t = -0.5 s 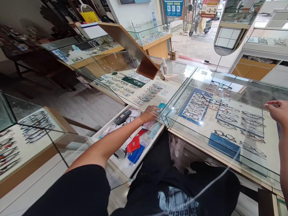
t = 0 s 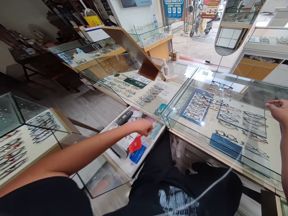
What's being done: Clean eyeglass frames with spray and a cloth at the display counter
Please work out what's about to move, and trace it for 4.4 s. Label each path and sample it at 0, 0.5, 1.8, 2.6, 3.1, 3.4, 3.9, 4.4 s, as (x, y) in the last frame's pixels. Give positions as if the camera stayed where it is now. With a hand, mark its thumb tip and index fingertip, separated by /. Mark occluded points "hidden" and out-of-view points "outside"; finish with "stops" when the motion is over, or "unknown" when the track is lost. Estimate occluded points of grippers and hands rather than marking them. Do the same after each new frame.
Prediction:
thin rose-gold eyeglasses: (216, 103) (216, 103) (187, 144) (161, 110) (165, 104) (165, 104) (165, 104) hidden
left hand: (147, 133)/(147, 132) (198, 122)/(191, 124) (177, 137)/(177, 141) (159, 109)/(159, 111) (165, 109)/(164, 112) unknown

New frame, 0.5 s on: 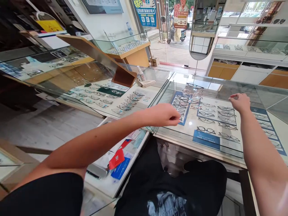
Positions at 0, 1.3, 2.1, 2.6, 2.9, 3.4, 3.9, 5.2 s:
thin pinkish eyeglasses: (193, 92) (193, 92) (193, 92) (193, 92) (193, 92) (193, 92) (193, 92) (187, 100)
thin rose-gold eyeglasses: (190, 101) (165, 144) (143, 116) (147, 110) (147, 110) (147, 110) hidden hidden
left hand: (176, 122)/(169, 124) (156, 139)/(156, 143) (141, 115)/(142, 117) (148, 115)/(147, 117) unknown

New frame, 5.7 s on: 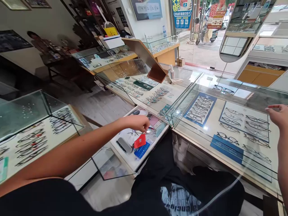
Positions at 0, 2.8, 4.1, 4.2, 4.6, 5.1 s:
black-rimmed eyeglasses: (223, 89) (223, 89) (223, 89) (223, 89) (224, 93) (202, 115)
thin pinkish eyeglasses: (149, 130) (172, 98) hidden hidden hidden hidden
left hand: (144, 129)/(143, 131) (177, 105)/(178, 102) (217, 96)/(212, 97) (217, 93)/(216, 93) (218, 91)/(216, 94) (198, 113)/(197, 116)

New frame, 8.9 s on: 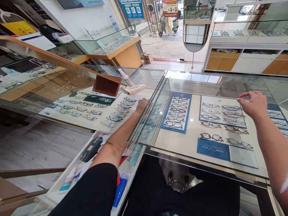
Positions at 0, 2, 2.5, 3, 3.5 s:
white drawer with glass front: (97, 171) (109, 162) (116, 148) (122, 134) (122, 134)
left hand: (153, 104)/(152, 101) (61, 180)/(56, 177) unknown

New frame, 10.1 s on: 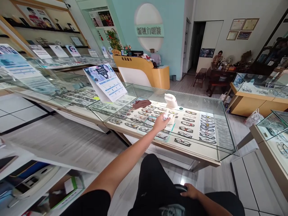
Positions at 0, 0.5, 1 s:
right hand: (179, 193)/(180, 191) (182, 126)/(183, 128) (170, 103)/(172, 98)

